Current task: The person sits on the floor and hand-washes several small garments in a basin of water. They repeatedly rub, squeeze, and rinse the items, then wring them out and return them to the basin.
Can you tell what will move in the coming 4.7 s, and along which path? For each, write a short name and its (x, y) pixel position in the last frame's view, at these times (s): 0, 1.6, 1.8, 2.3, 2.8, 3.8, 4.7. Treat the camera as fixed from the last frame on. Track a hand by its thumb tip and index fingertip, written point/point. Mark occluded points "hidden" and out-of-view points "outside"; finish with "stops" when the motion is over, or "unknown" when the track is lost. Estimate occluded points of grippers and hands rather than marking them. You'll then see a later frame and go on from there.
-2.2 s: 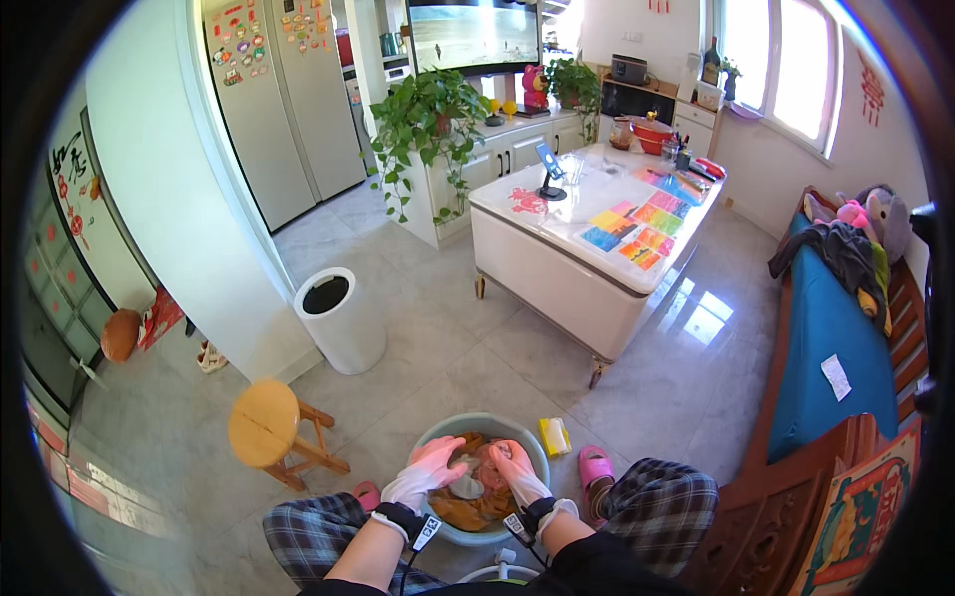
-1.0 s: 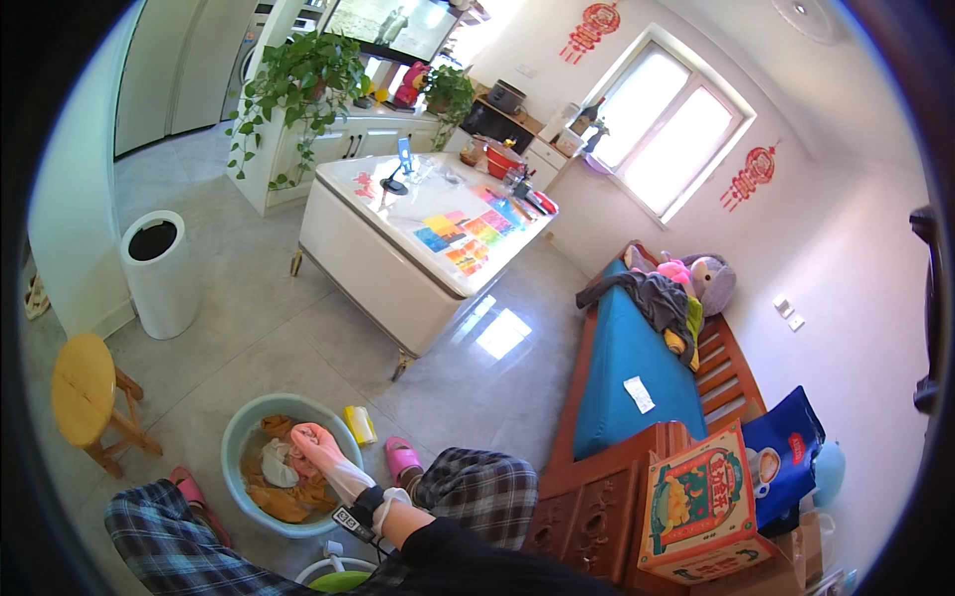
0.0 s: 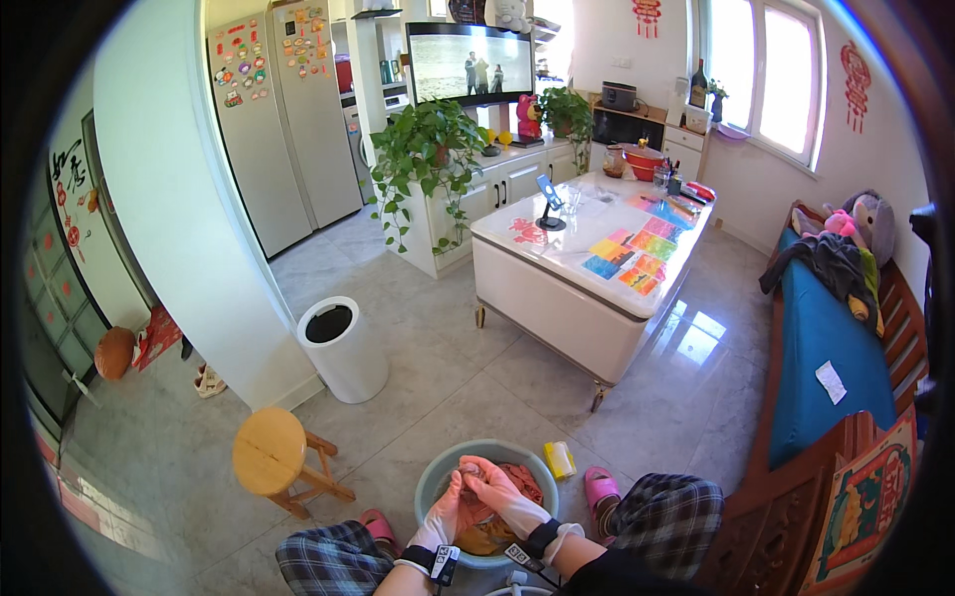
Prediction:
small pale pink garment: (470, 471) (447, 479) (450, 480) (458, 481) (455, 476) (482, 475) (460, 478)
left hand: (455, 472)/(480, 474) (448, 487)/(453, 492) (445, 487)/(456, 489) (445, 486)/(470, 485) (447, 483)/(468, 480) (471, 499)/(468, 503) (449, 467)/(463, 479)
right hand: (466, 475)/(461, 457) (492, 498)/(502, 494) (482, 494)/(487, 495) (477, 486)/(469, 476) (476, 491)/(466, 485) (497, 487)/(498, 484) (490, 477)/(486, 488)

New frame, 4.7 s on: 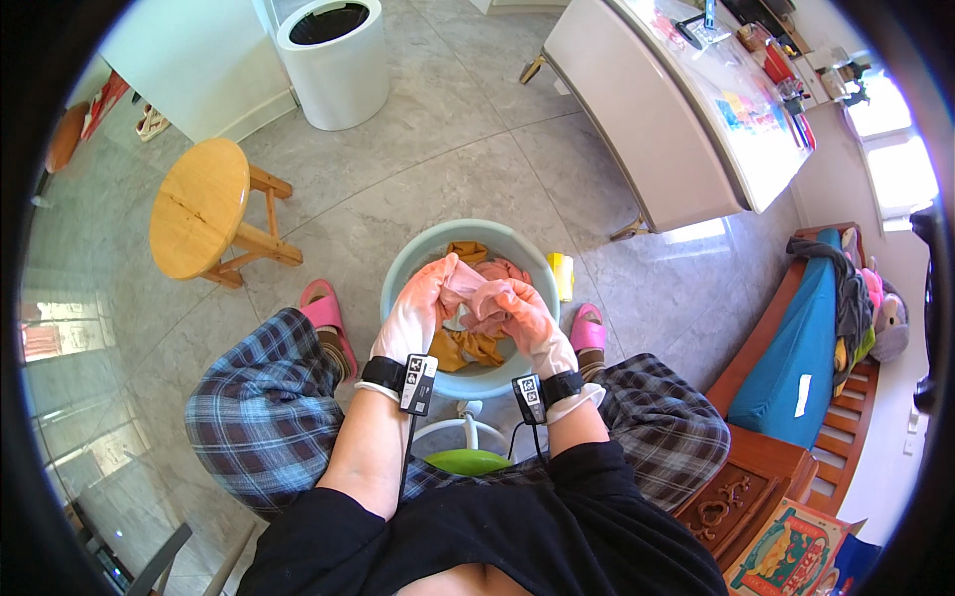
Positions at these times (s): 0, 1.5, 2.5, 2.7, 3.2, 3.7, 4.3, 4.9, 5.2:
small pale pink garment: (475, 292) (473, 280) (490, 266) stops
small white garment: (454, 317) (454, 317) (474, 282) (466, 281) (475, 265) (502, 275) (484, 287) (493, 286) (496, 293)
left hand: (450, 258)/(464, 280) (434, 260)/(426, 255) (435, 266)/(434, 244) (465, 297)/(462, 266) (458, 283)/(468, 268) (458, 290)/(458, 271) (453, 298)/(469, 261) (469, 277)/(471, 259) (463, 272)/(462, 270)
right hand: (507, 295)/(491, 304) (492, 284)/(495, 273) (482, 292)/(474, 291) (477, 287)/(471, 285) (508, 248)/(504, 253) (540, 254)/(533, 262) (500, 298)/(493, 292) (502, 276)/(497, 276) (486, 267)/(479, 270)

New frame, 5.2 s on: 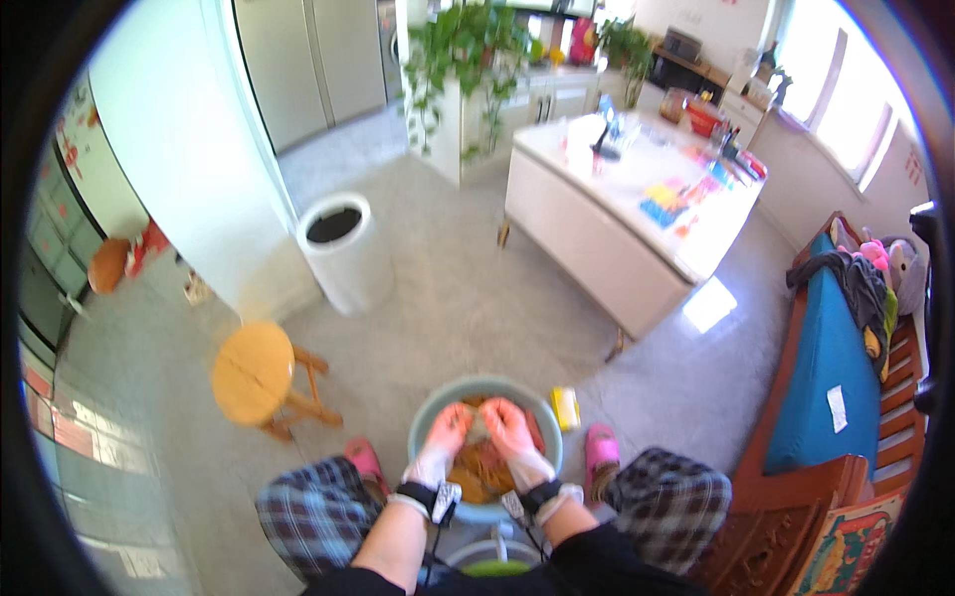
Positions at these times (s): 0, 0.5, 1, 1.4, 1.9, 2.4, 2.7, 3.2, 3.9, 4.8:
left hand: (471, 418)/(470, 416) (467, 401)/(474, 414) (459, 408)/(467, 418) (454, 403)/(465, 412) (462, 416)/(471, 429) (464, 419)/(475, 430) (465, 415)/(475, 426) (466, 411)/(477, 420) (457, 378)/(465, 391) (455, 387)/(461, 393)
right hand: (485, 410)/(482, 414) (479, 400)/(471, 409) (465, 405)/(459, 420) (466, 406)/(459, 418) (478, 409)/(468, 424) (479, 412)/(471, 429) (478, 411)/(470, 426) (472, 412)/(465, 425) (500, 395)/(492, 403) (490, 407)/(480, 415)

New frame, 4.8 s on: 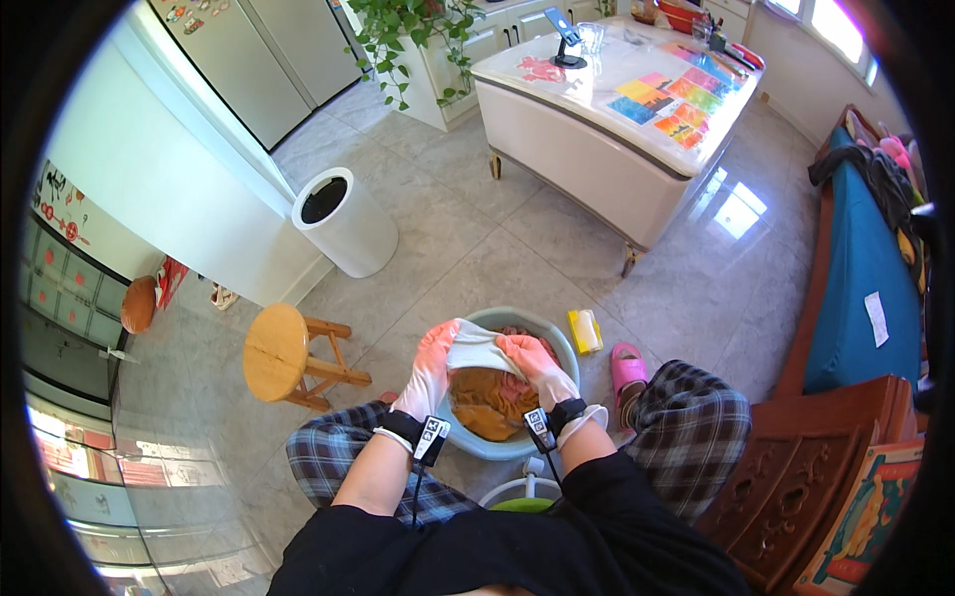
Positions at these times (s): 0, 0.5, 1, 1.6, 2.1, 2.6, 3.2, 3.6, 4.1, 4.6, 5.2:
small white garment: (477, 347) (493, 387) (498, 393) (505, 409) (491, 354) (492, 359) (492, 365) (493, 369) hidden hidden hidden
left hand: (455, 325)/(463, 330) (483, 383)/(480, 375) (488, 394)/(480, 394) (493, 409)/(485, 410) (474, 357)/(488, 355) (496, 341)/(512, 346) (474, 352)/(487, 362) (489, 356)/(496, 367) (487, 354)/(498, 362) (487, 357)/(495, 365) (479, 358)/(491, 365)
right hand: (497, 340)/(491, 350) (506, 377)/(509, 384) (511, 391)/(517, 392) (513, 405)/(521, 406) (496, 351)/(497, 347) (493, 334)/(497, 351) (487, 347)/(491, 361) (494, 351)/(491, 368) (482, 356)/(487, 370) (488, 353)/(493, 367) (473, 366)/(480, 379)

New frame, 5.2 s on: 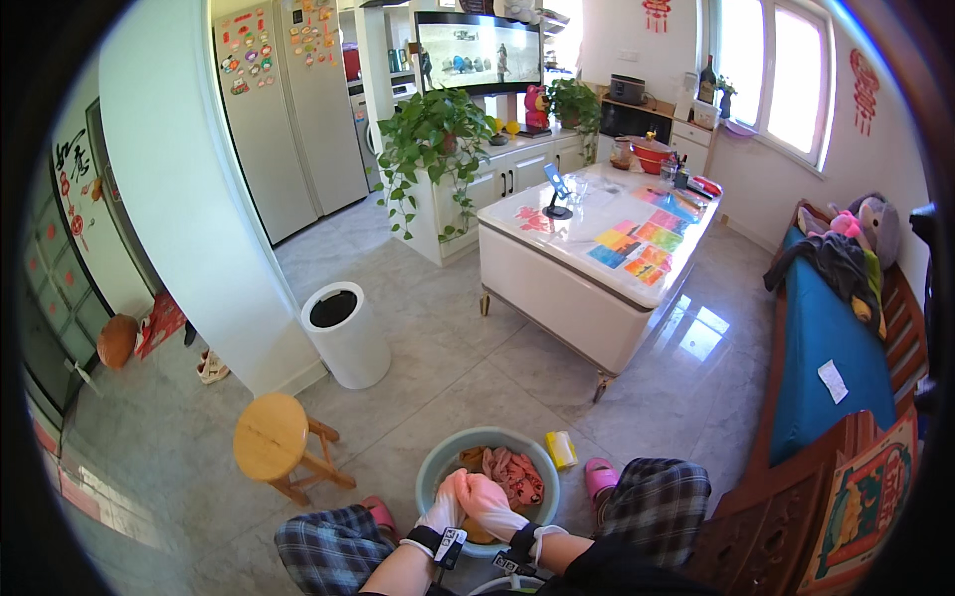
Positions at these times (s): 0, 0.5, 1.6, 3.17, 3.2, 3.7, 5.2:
small white garment: hidden hidden (481, 475) (475, 455) (475, 455) (478, 457) hidden
left hand: (466, 468)/(477, 475) (475, 471)/(481, 479) (467, 460)/(472, 465) (449, 442)/(459, 444) (448, 442)/(458, 443) (462, 451)/(472, 451) (478, 466)/(493, 471)
right hand: (464, 472)/(468, 485) (475, 467)/(477, 482) (492, 459)/(495, 468) (493, 449)/(485, 444) (492, 448)/(484, 445) (480, 447)/(477, 450) (485, 460)/(486, 473)

